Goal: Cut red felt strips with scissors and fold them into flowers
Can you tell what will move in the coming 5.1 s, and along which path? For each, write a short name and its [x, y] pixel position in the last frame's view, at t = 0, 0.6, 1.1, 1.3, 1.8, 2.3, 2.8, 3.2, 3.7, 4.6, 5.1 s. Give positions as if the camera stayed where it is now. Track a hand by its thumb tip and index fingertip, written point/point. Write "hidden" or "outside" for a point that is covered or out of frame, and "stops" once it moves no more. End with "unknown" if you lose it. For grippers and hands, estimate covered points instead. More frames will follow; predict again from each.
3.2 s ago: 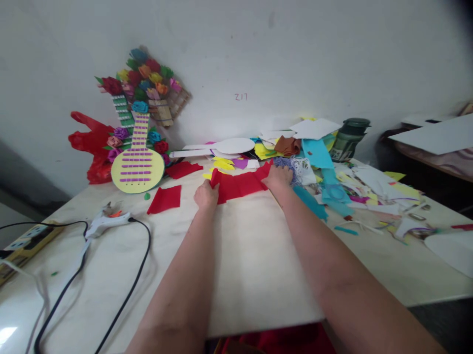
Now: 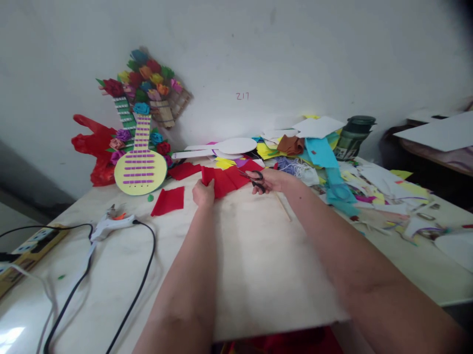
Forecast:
black-handled scissors: [255, 181] [254, 188] [242, 199] [238, 197] [235, 195] stops
right hand: [246, 171]/[253, 186] [242, 182]/[249, 191] [236, 190]/[238, 208] [233, 187]/[232, 204] [231, 186]/[230, 198] [230, 186]/[228, 199] [229, 187]/[228, 199] [229, 189]/[228, 199] [228, 191]/[227, 198] [227, 186]/[226, 196] [227, 190]/[227, 197]

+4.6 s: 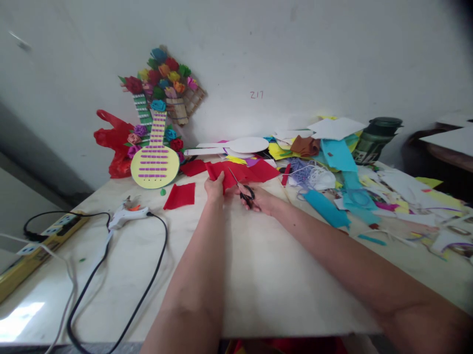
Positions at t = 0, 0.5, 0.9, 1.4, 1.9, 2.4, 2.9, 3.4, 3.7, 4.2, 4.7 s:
right hand: [239, 184]/[237, 194] [238, 188]/[238, 196] [239, 185]/[238, 194] [238, 182]/[241, 194] [236, 185]/[241, 195] [235, 180]/[238, 191] [234, 184]/[238, 192] [235, 183]/[240, 189] [229, 190]/[241, 185] [232, 185]/[233, 189] [233, 177]/[235, 188]

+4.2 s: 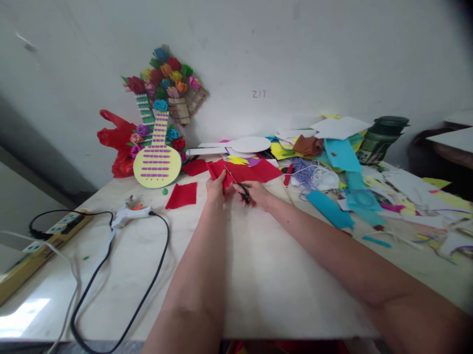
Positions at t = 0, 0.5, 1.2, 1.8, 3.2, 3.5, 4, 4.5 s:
black-handled scissors: [240, 188] [241, 184] [240, 183] [240, 182] [238, 178] stops
right hand: [234, 185]/[234, 188] [235, 176]/[237, 188] [233, 178]/[238, 188] [234, 174]/[237, 186] [233, 172]/[236, 183] [231, 174]/[237, 183] [231, 171]/[236, 182] [230, 169]/[235, 179]

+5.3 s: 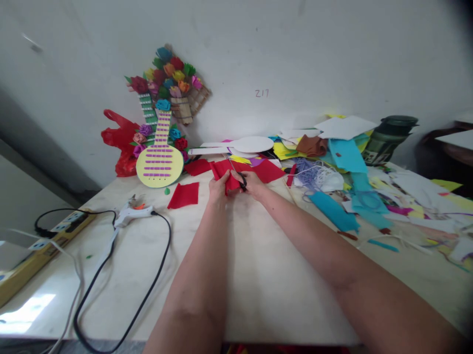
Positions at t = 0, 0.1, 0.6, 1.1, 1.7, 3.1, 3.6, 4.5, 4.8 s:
long red felt strip: [253, 169] [254, 169] [255, 169] [257, 169] [271, 173] [271, 173] [271, 173] [273, 186] [282, 192]
red felt square: hidden hidden hidden hidden [218, 175] [237, 193] [240, 194] [231, 190] [235, 192]
black-handled scissors: [239, 176] [239, 175] [239, 173] [237, 174] [251, 176] hidden hidden hidden hidden
left hand: [230, 171]/[229, 172] [230, 171]/[229, 171] [231, 171]/[229, 172] [230, 172]/[229, 171] [222, 172]/[223, 172] [231, 191]/[230, 189] [234, 191]/[232, 189] [219, 182]/[220, 181] [225, 183]/[228, 182]
right hand: [231, 172]/[237, 180] [233, 169]/[237, 180] [232, 167]/[235, 177] [230, 171]/[236, 179] [245, 180]/[253, 181] [253, 187]/[255, 191] [252, 186]/[254, 188] [288, 176]/[291, 173] [253, 180]/[250, 188]

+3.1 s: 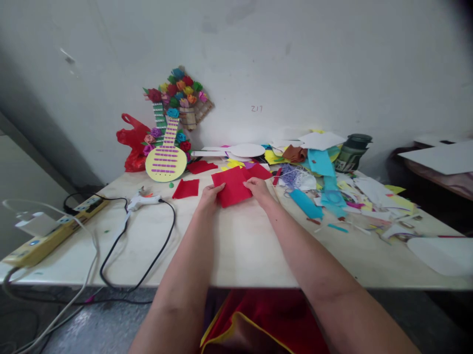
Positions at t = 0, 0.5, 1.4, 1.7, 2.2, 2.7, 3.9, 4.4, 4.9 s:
red felt square: [231, 187] [234, 188] [226, 184] [230, 186] [229, 191] [234, 191] [231, 199] [232, 204] [234, 203]
thin wooden stick: hidden hidden [240, 179] hidden hidden hidden [240, 181] [231, 190] [221, 197]
left hand: [227, 184]/[226, 183] [229, 185]/[228, 184] [217, 176]/[218, 176] [222, 178]/[224, 177] [227, 181]/[227, 180] [223, 183]/[219, 179] [220, 179]/[221, 181] [229, 190]/[227, 190] [227, 190]/[227, 185]
right hand: [244, 182]/[246, 186] [243, 181]/[245, 184] [273, 176]/[276, 174] [244, 176]/[242, 184] [229, 194]/[239, 173] [242, 184]/[247, 191] [237, 190]/[238, 191] [235, 192]/[235, 191] [239, 190]/[237, 185]

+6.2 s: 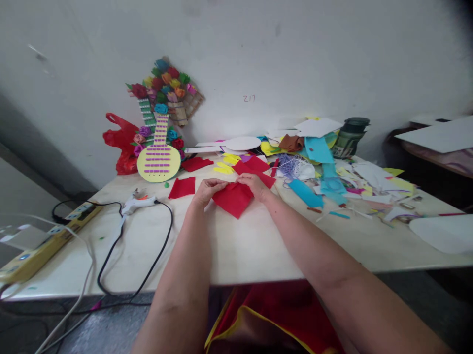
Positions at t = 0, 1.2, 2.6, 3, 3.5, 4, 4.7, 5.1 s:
red felt square: [234, 199] [233, 198] [231, 189] [230, 190] [230, 193] [229, 193] [232, 194] [233, 194]
right hand: [238, 180]/[237, 184] [235, 176]/[238, 184] [232, 181]/[232, 183] [232, 180]/[234, 184] [233, 181]/[228, 174] [236, 184]/[227, 181] [234, 179]/[231, 183] [232, 180]/[234, 185]

